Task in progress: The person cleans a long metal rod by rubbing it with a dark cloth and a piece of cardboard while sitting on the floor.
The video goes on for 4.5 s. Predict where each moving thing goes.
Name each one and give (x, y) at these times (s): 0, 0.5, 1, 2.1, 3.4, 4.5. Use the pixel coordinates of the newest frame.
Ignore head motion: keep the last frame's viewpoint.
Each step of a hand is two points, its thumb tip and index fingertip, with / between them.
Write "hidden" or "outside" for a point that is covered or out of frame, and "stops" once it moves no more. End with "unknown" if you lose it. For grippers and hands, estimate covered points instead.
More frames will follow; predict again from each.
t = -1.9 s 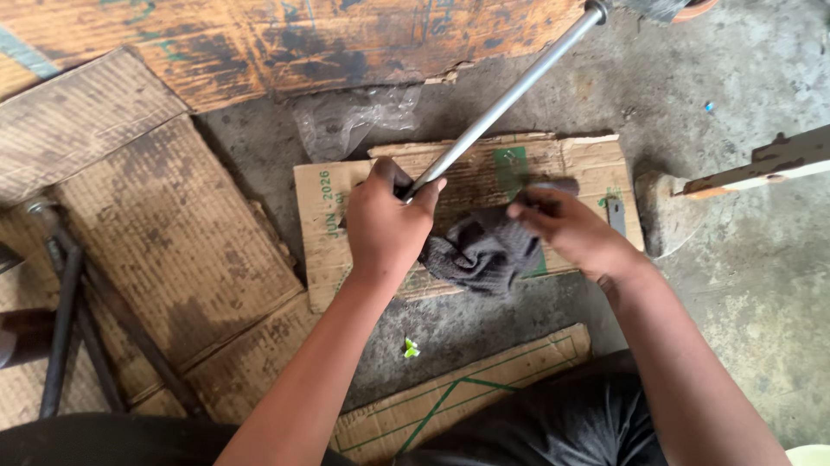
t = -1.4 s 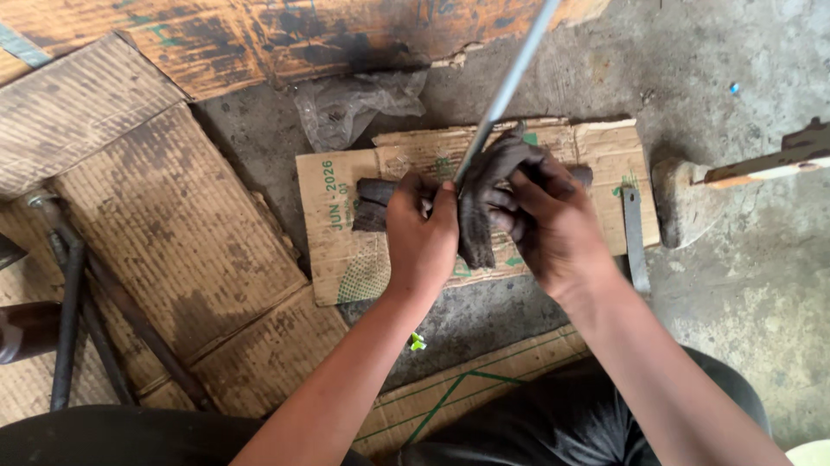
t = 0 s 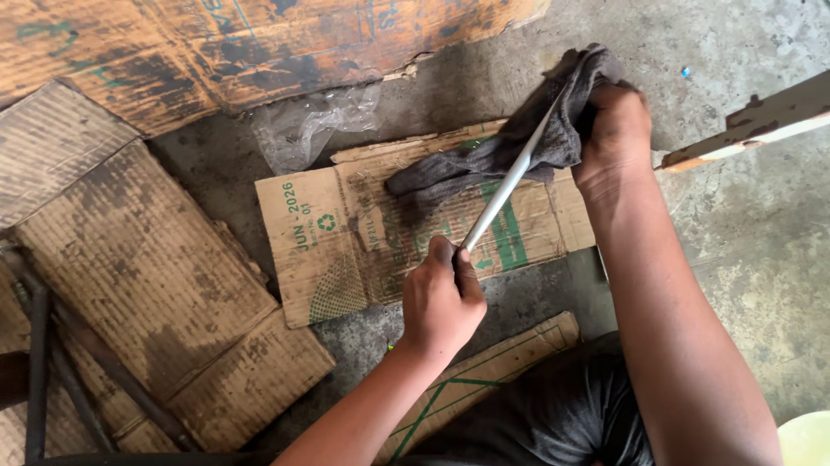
long silver metal rod with bolt head: (521, 166) (498, 138) (468, 105) (391, 178) (361, 237) (283, 274)
dark grey cloth rag: (538, 129) (500, 143) (443, 175) (409, 232) (523, 207) (423, 134)
left hand: (462, 252)/(455, 267) (436, 238)/(430, 251) (416, 222)/(407, 229) (361, 179)/(368, 167) (249, 155)/(333, 108) (454, 198)/(429, 140)
right hand: (588, 90)/(578, 62) (527, 102)/(508, 97) (447, 164)/(441, 159) (416, 253)/(392, 231) (537, 218)/(542, 198) (540, 140)/(430, 137)

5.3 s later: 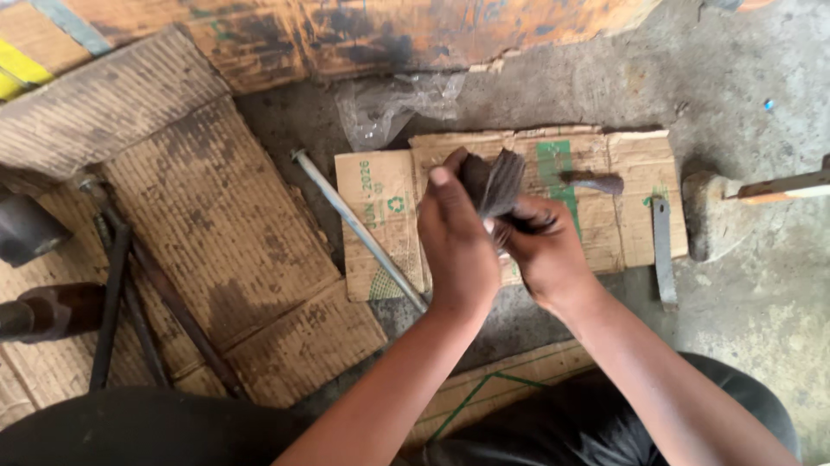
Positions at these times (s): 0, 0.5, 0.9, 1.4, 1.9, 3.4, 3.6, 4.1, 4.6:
long silver metal rod with bolt head: (368, 238) (368, 238) (368, 238) (381, 249) (449, 207) (524, 129) (537, 136) (498, 189) (517, 219)
dark grey cloth rag: (493, 184) (445, 302) (354, 353) stops
left hand: (440, 173)/(475, 155) (307, 127)/(392, 49) (221, 82)/(306, 24) (345, 70)/(363, 39) (364, 182)/(371, 172) (394, 112)/(426, 129) (420, 130)/(449, 141) (433, 169)/(443, 194) (448, 151)/(462, 187)
right hand: (486, 223)/(476, 205) (470, 286)/(459, 288) (534, 193)/(519, 176) (452, 334)/(453, 323) (535, 229)/(528, 231) (438, 333)/(430, 310) (422, 368)/(419, 342) (495, 251)/(485, 228) (501, 238)/(503, 229)

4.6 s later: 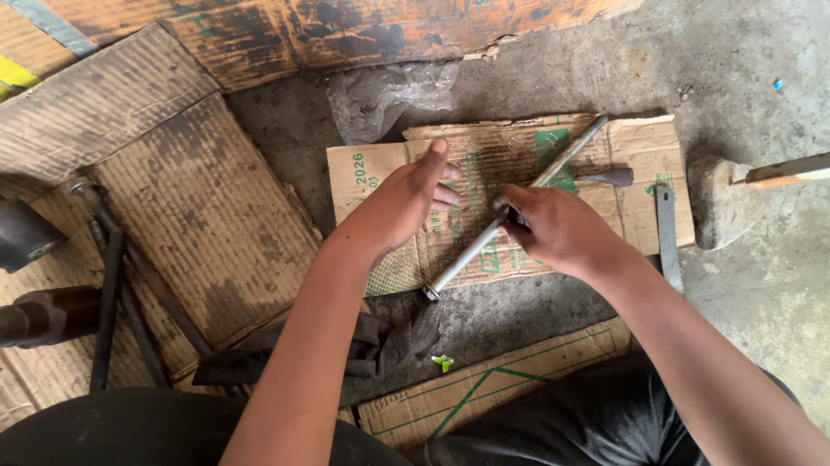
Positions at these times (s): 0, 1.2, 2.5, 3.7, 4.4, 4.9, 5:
long silver metal rod with bolt head: (516, 207) (504, 190) (488, 182) (493, 187) (461, 203) stops
dark grey cloth rag: (357, 347) (416, 298) (497, 217) (435, 231) (473, 203) stops
left hand: (442, 137)/(460, 175) (408, 256)/(412, 239) (430, 239)/(423, 249) (410, 253)/(411, 248) (354, 243)/(357, 220) (359, 235)/(364, 217) (358, 236)/(363, 218)
right hand: (502, 227)/(504, 217) (468, 231)/(457, 223) (532, 176)/(520, 170) (444, 240)/(440, 240) (582, 243)/(583, 223) (644, 335)/(638, 314) (653, 353)/(643, 333)

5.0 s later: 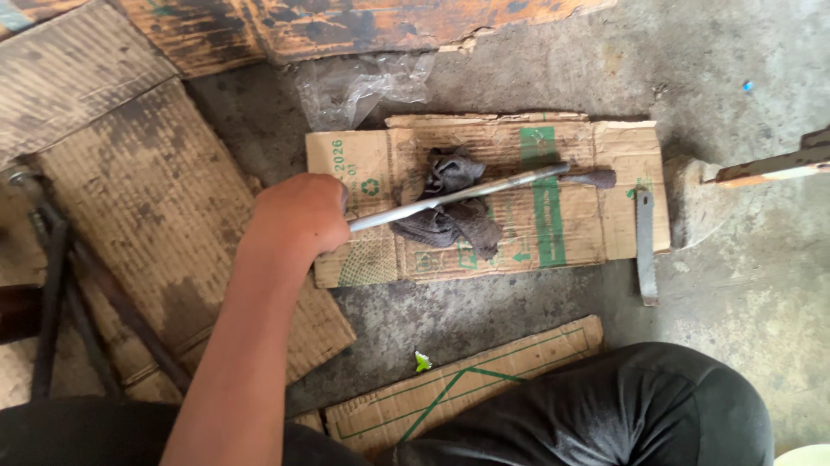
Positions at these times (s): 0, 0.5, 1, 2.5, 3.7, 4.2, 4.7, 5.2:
long silver metal rod with bolt head: (438, 202) (445, 196) (445, 196) (482, 235) (447, 203) (452, 192) stops
dark grey cloth rag: (447, 203) (453, 201) (453, 180) (287, 93) stops
small dark folded abrasive piece: (590, 179) (590, 179) (583, 173) (555, 208) (519, 187) (521, 183) (514, 182) (439, 221)
left hand: (327, 236)/(333, 217) (421, 188)/(454, 144) (432, 166)/(435, 159) (414, 266)/(414, 251) (360, 238)/(351, 232) (378, 231)/(359, 214) stops
right hand: (616, 354)/(607, 334) (691, 194)/(676, 179) (579, 185)/(593, 168) (540, 207)/(554, 184) (513, 183)/(514, 181) (504, 183)/(514, 177) (506, 176)/(512, 180) (462, 226)/(446, 202)

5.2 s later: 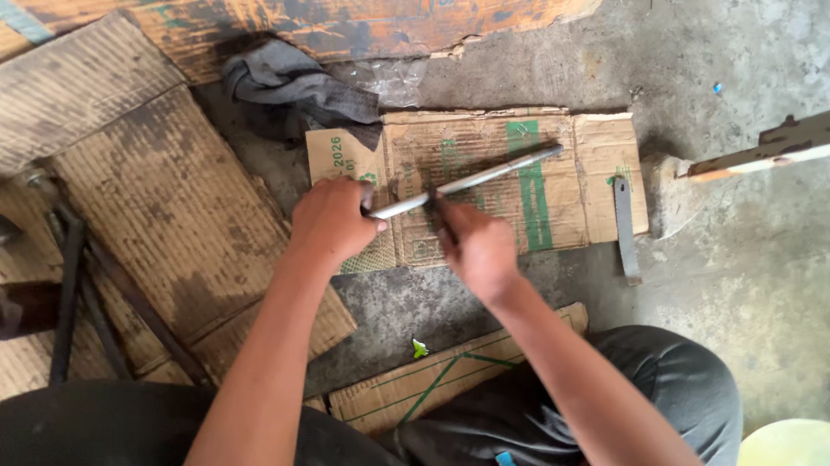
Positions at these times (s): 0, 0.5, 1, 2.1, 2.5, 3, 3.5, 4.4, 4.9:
small dark folded abrasive piece: (438, 214) (493, 184) (500, 173) (521, 157) (527, 146) (500, 172) (523, 154) (432, 202) (502, 175)
right hand: (459, 218)/(444, 195) (498, 189)/(499, 181) (512, 188)/(517, 189) (501, 177)/(508, 168) (520, 161)/(520, 135) (509, 174)/(501, 162) (521, 199)/(528, 197) (482, 235)/(482, 226) (503, 193)/(513, 185)

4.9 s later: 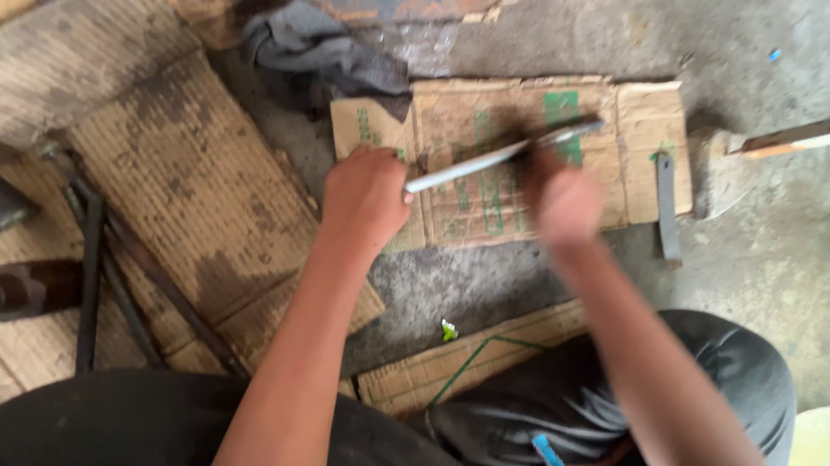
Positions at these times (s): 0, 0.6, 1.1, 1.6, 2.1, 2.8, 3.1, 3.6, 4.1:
small dark folded abrasive piece: (529, 153) (479, 173) (545, 147) (506, 168) (536, 156) (544, 144) (506, 156) (566, 139) (501, 167)
right hand: (530, 171)/(541, 163) (503, 193)/(490, 163) (541, 174)/(553, 162) (524, 187)/(529, 194) (553, 171)/(556, 139) (541, 147)/(545, 171) (527, 187)/(510, 151) (561, 155)/(552, 130) (555, 175)/(556, 181)

